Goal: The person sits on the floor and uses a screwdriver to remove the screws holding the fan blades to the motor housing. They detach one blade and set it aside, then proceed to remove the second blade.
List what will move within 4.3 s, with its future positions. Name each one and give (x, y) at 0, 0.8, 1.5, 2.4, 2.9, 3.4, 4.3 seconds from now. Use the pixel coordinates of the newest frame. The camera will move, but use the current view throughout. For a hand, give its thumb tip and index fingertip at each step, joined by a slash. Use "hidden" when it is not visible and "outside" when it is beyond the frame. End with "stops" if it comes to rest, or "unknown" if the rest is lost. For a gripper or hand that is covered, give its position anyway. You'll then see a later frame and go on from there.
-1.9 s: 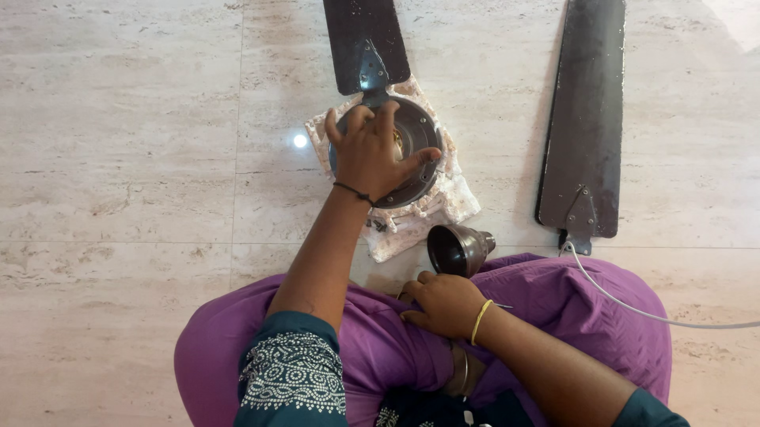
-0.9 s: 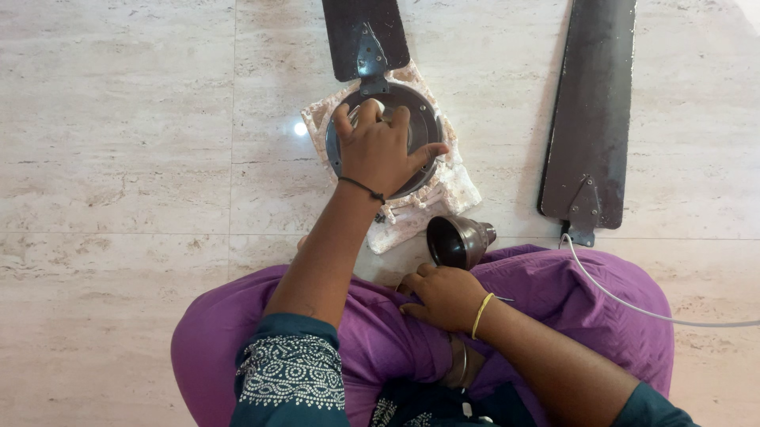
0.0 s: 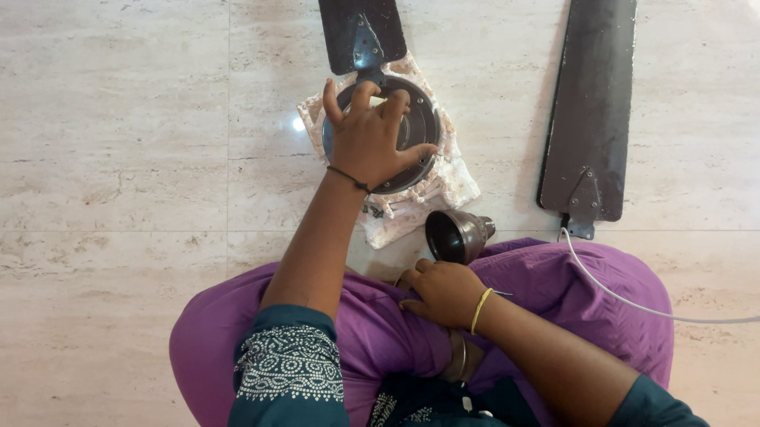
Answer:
black-handled screwdriver: (503, 293) (407, 281) (495, 158) (485, 113) (449, 86) (400, 65) (388, 66)
round fan motor with shaft and capacitor: (382, 134) (390, 136) (395, 135) stops
left hand: (436, 152)/(407, 102) (408, 117)/(370, 139) (427, 129)/(401, 109) (436, 172)/(399, 157) (417, 148)/(369, 109) (421, 151)/(375, 111) (430, 159)/(383, 121)
right hand: (403, 307)/(408, 281) (406, 301)/(409, 278) (482, 160)/(478, 136) (494, 126)/(515, 122) (457, 95)/(468, 85) (396, 75)/(412, 64) (390, 62)/(402, 61)

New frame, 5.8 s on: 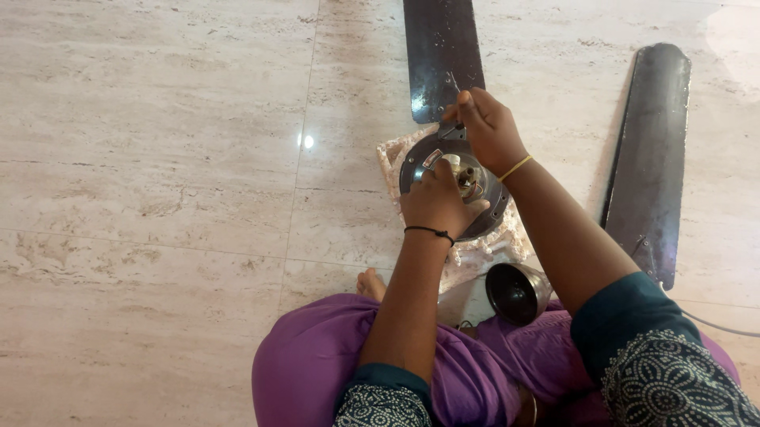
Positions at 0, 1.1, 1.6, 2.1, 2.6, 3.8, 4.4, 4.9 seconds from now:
black-handled screwdriver: (455, 121) (447, 105) (447, 116) (460, 115) (456, 123) (463, 123) stops
left hand: (486, 207)/(443, 168) (489, 204)/(449, 162) (482, 206)/(451, 184) (471, 208)/(445, 189) (464, 209)/(445, 194) (471, 231)/(440, 163) (475, 241)/(441, 166) (468, 223)/(442, 168)
right hand: (457, 96)/(456, 120) (419, 96)/(450, 105) (436, 120)/(440, 104) (459, 120)/(466, 102) (461, 122)/(457, 109) (474, 128)/(481, 94) (474, 126)/(480, 94) (475, 126)/(474, 97)

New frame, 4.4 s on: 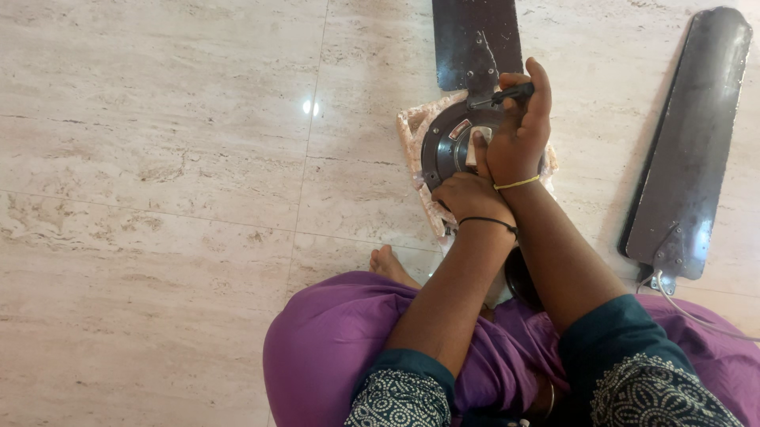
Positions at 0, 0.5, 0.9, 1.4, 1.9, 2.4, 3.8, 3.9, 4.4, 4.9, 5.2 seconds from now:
black-handled screwdriver: (503, 96) (503, 96) (491, 91) (488, 80) (491, 78) (490, 72) (480, 81) (482, 76) stops
left hand: (499, 224)/(471, 141) (493, 204)/(471, 144) (485, 163)/(476, 130) (448, 106)/(445, 96) (407, 97)/(400, 91) (406, 99)/(395, 91) (414, 97)/(403, 89) stops
right hand: (515, 99)/(529, 63) (516, 99)/(523, 65) (497, 85)/(495, 52) (482, 81)/(485, 61) (492, 65)/(493, 48) (489, 63)/(490, 40) (482, 59)/(476, 41) (485, 54)/(480, 38) (483, 55)/(493, 30) (486, 58)/(487, 44) (491, 58)/(495, 33)

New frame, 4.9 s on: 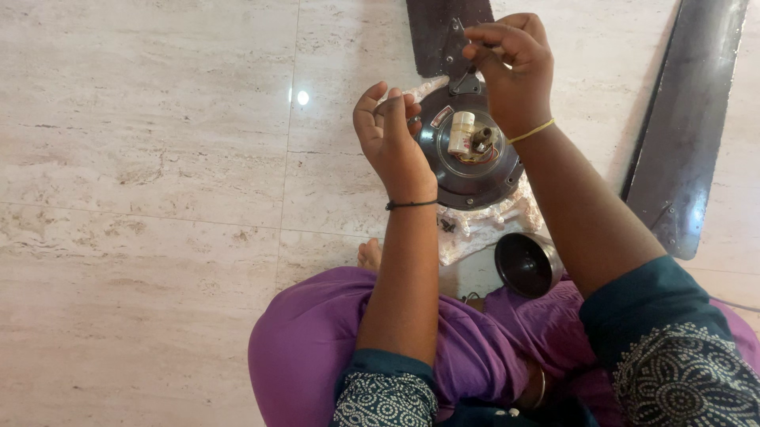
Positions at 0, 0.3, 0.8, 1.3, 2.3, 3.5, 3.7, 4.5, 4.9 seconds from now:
black-handled screwdriver: (473, 69) (469, 63) (451, 64) (407, 71) (375, 92) (418, 100) (425, 111) (487, 188) (519, 264)
left hand: (394, 94)/(385, 86) (395, 93)/(386, 85) (405, 85)/(418, 91) (415, 88)/(427, 61) (387, 90)/(388, 78) (448, 110)/(442, 105) (459, 109)/(453, 110) (529, 180)/(528, 190) (554, 285)/(548, 276)
right hand: (468, 46)/(467, 31) (473, 45)/(475, 18) (480, 68)/(458, 64) (479, 93)/(496, 85) (464, 86)/(467, 87) (507, 213)/(495, 221) (607, 253)/(587, 258) outside (566, 317)/(579, 328)

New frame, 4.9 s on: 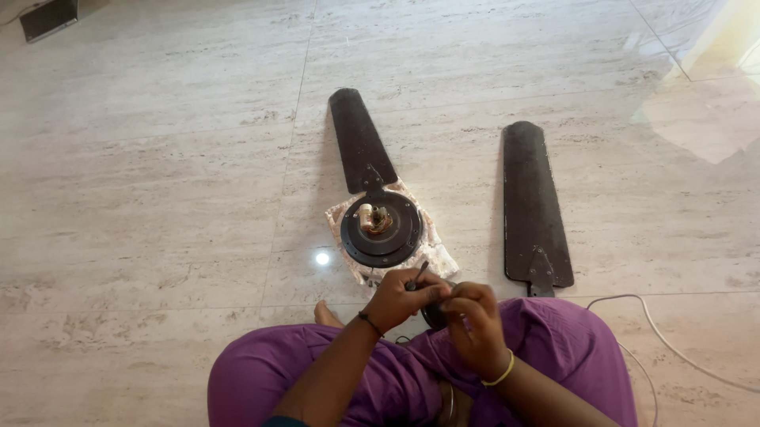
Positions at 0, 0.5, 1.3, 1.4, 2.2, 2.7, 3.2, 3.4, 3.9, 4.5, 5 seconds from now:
dark brown fan blade: (361, 140) (361, 140) (361, 140) (361, 140) (361, 140) (361, 140) (361, 140) (361, 140) (361, 140) (368, 146) (381, 143)
black-handled screwdriver: (416, 280) (393, 313) (306, 273) (312, 276) (325, 272) (332, 271) (337, 268) (340, 271) (378, 250) (378, 241) (387, 246)
left hand: (441, 291)/(442, 290) (408, 325)/(413, 319) (299, 270)/(311, 262) (302, 270)/(315, 262) (322, 270)/(333, 263) (331, 264)/(340, 260) (333, 262)/(343, 258) (338, 265)/(349, 260) (381, 254)/(387, 255) (381, 240)/(385, 241) (389, 246)/(395, 248)
right hand: (446, 307)/(447, 306) (409, 340)/(412, 323) (383, 316)/(385, 312) (383, 305)/(381, 303) (375, 281)/(370, 279) (360, 279)/(360, 274) (371, 277)/(370, 278) (367, 278)/(369, 279) (373, 195)/(380, 196) (374, 178)/(400, 163) (397, 173)/(429, 145)

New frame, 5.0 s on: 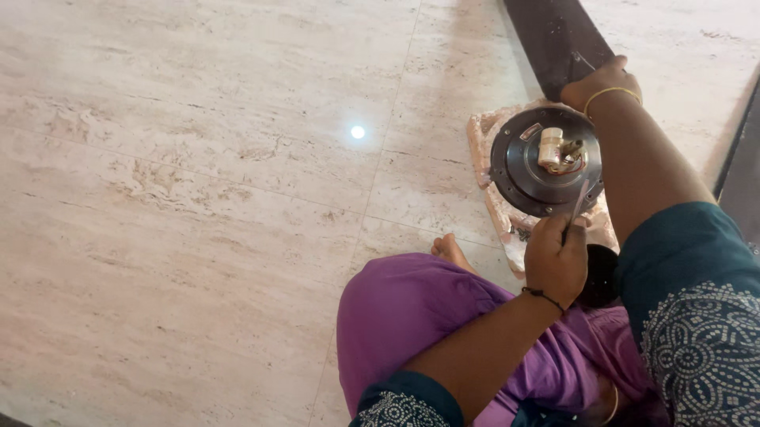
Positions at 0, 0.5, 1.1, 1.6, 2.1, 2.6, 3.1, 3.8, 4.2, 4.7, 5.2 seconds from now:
dark brown fan blade: (558, 42) (573, 39) outside outside outside outside outside outside outside outside outside
black-handled screwdriver: (572, 218) (573, 209) (563, 199) (537, 206) (560, 213) (563, 216) (570, 218) (569, 217) (571, 218) (571, 217) (578, 227)
left hand: (580, 221)/(582, 223) (576, 216)/(584, 219) (565, 216)/(575, 216) (540, 219)/(549, 222) (564, 224)/(571, 228) (565, 230)/(570, 232) (572, 232)/(575, 235) (570, 230)/(573, 231) (572, 232)/(573, 231) (571, 232)/(572, 233) (578, 242)/(578, 240)
right hand: (566, 95)/(630, 58) (596, 100)/(646, 54) (729, 155)/(723, 156) outside outside outside outside outside (750, 264)/outside (716, 260)/(746, 257) (697, 262)/(725, 258)

